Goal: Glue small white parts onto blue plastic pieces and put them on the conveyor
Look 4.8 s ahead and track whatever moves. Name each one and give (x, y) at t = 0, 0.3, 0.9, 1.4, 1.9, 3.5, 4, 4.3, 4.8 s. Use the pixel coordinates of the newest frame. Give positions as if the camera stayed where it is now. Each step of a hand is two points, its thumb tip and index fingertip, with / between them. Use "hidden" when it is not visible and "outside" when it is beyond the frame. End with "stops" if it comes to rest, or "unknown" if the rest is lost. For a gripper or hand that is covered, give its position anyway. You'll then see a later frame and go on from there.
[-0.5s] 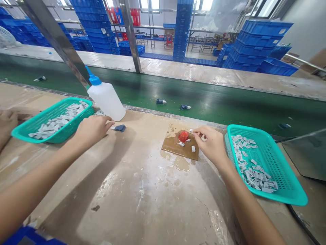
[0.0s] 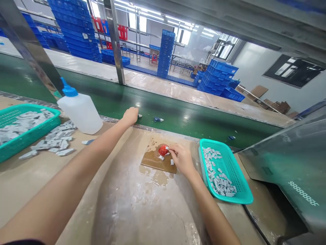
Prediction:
blue plastic piece with white tip: (138, 117) (135, 117) (146, 131) (151, 143) (148, 144) (93, 107) stops
blue plastic piece with white tip: (158, 120) (158, 120) (158, 120) (158, 120) (158, 120) (157, 134) (152, 149) (146, 145) (141, 145)
small white part: (168, 148) (166, 147) (167, 145) (164, 144) (161, 144) hidden hidden hidden hidden
small white part: hidden hidden hidden hidden hidden (207, 162) (178, 157) (163, 155) (166, 156)
right hand: (171, 149)/(167, 150) (169, 148)/(165, 150) (171, 147)/(166, 149) (169, 146)/(164, 146) (163, 152)/(159, 149) (205, 161)/(203, 161) (168, 160)/(164, 159) (166, 158)/(163, 157) (168, 157)/(164, 158)

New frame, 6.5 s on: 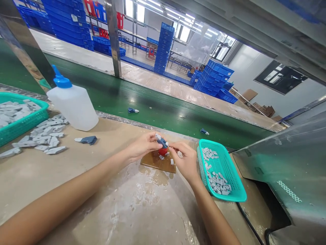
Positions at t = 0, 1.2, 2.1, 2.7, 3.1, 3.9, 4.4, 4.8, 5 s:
blue plastic piece with white tip: (133, 110) (133, 110) (121, 110) (129, 118) (137, 125) (143, 155) (140, 154) (149, 155) (147, 153)
blue plastic piece with white tip: hidden hidden hidden (115, 108) (147, 126) (154, 156) (151, 156) (156, 154) (156, 156)
small white part: hidden hidden hidden (189, 159) (183, 160) (172, 162) (179, 163) (166, 164) (164, 159)
left hand: (166, 146)/(163, 141) (122, 98)/(120, 97) (128, 108)/(126, 105) (122, 109)/(118, 107) (148, 126)/(152, 125) (155, 159)/(155, 153) (156, 164)/(156, 157) (167, 163)/(161, 159) (165, 157)/(161, 159)

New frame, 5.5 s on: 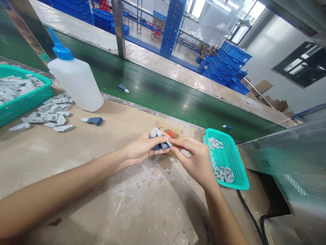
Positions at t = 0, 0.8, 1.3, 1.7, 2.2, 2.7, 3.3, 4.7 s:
blue plastic piece with white tip: (154, 136) (149, 131) (148, 130) (148, 131) (152, 137) (152, 139) (150, 129) (156, 104)
blue plastic piece with white tip: (163, 142) (150, 134) (149, 135) (151, 137) (154, 142) (153, 144) (163, 135) (123, 84)
blue plastic piece with white tip: (227, 127) (227, 127) (227, 127) (227, 127) (227, 127) (227, 127) (227, 127) (163, 109)
small white part: (169, 144) (178, 155) (178, 155) (181, 155) (177, 148) (169, 145) hidden hidden
left hand: (170, 137)/(168, 137) (158, 133)/(160, 129) (163, 134)/(164, 132) (163, 139)/(166, 132) (165, 146)/(167, 141) (166, 147)/(168, 142) (166, 131)/(164, 130) (163, 111)/(167, 107)
right hand: (173, 146)/(166, 142) (184, 157)/(179, 159) (183, 158)/(179, 160) (185, 156)/(180, 158) (182, 151)/(178, 152) (172, 153)/(168, 148) (172, 143)/(173, 136) (221, 159)/(215, 155)

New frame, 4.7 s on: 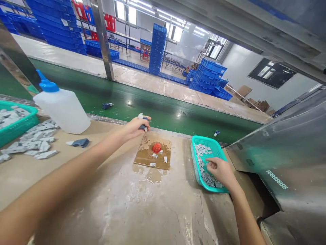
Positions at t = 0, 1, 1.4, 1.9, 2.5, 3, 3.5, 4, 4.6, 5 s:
blue plastic piece with white tip: (141, 120) (133, 152) (128, 150) (132, 151) (140, 160) (135, 150) (130, 130) (116, 105) (115, 128) (114, 144)
blue plastic piece with white tip: (145, 125) (131, 153) (124, 152) (129, 153) (133, 168) (132, 161) (139, 136) (133, 103) (95, 110) (95, 110)
blue plastic piece with white tip: (216, 133) (216, 133) (216, 133) (216, 133) (216, 133) (216, 133) (216, 133) (216, 133) (160, 117) (141, 136)
small white part: hidden (159, 159) (166, 167) (166, 165) (152, 165) (156, 160) (146, 137) hidden hidden hidden
left hand: (148, 125)/(152, 121) (150, 159)/(151, 153) (146, 157)/(150, 152) (148, 158)/(153, 151) (147, 171)/(148, 170) (154, 159)/(151, 155) (145, 135)/(137, 133) (132, 111)/(130, 109) (149, 120)/(152, 120) (125, 133)/(126, 130)
right hand: (209, 165)/(204, 162) (163, 162)/(159, 164) (171, 169)/(167, 171) (171, 167)/(167, 170) (158, 168)/(151, 168) (157, 167)/(155, 167) (203, 164)/(200, 155) (208, 174)/(203, 173) (212, 168)/(211, 167) (215, 170)/(213, 166)

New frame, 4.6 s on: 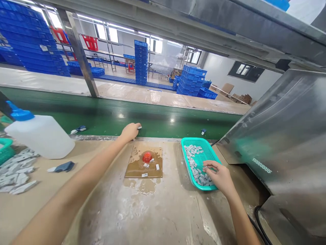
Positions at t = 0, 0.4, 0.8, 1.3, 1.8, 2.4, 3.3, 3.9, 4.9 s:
blue plastic piece with white tip: (101, 145) (101, 162) (99, 162) stops
blue plastic piece with white tip: (139, 127) (108, 145) (82, 160) (85, 176) (96, 173) (101, 173) (100, 176) (94, 177) (110, 158)
small white part: hidden (204, 167) (180, 162) (159, 178) (161, 174) (160, 173) (153, 169) (145, 170) (131, 157)
left hand: (137, 130)/(141, 129) (112, 148)/(113, 144) (115, 149)/(117, 142) (125, 171)/(129, 165) (133, 168)/(137, 160) (135, 169)/(143, 160) (138, 170)/(144, 157) (138, 171)/(141, 164) (130, 151)/(132, 146)
right hand: (203, 166)/(203, 166) (205, 168)/(204, 165) (179, 164)/(180, 161) (160, 178)/(158, 177) (163, 175)/(162, 177) (163, 174)/(161, 176) (159, 169)/(156, 172) (148, 173)/(144, 171) (147, 166)/(143, 157)

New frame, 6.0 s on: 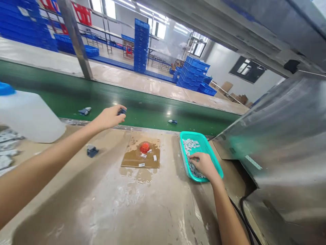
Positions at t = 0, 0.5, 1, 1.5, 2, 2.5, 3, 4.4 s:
blue plastic piece with white tip: (122, 112) (117, 142) (132, 158) (124, 153) (124, 156) (126, 150) (132, 152) (139, 142)
small white part: hidden hidden (156, 161) (137, 162) (141, 162) (153, 166) (152, 166) (144, 144)
left hand: (123, 118)/(126, 111) (128, 145)/(132, 137) (145, 160)/(147, 159) (141, 158)/(139, 159) (142, 161)/(141, 159) (131, 156)/(141, 146) (138, 154)/(144, 149) (141, 138)/(141, 129)
right hand: (191, 160)/(187, 159) (190, 159)/(185, 159) (161, 160)/(158, 160) (140, 160)/(138, 160) (145, 163)/(139, 166) (156, 169)/(152, 172) (156, 168)/(152, 173) (147, 153)/(144, 145)

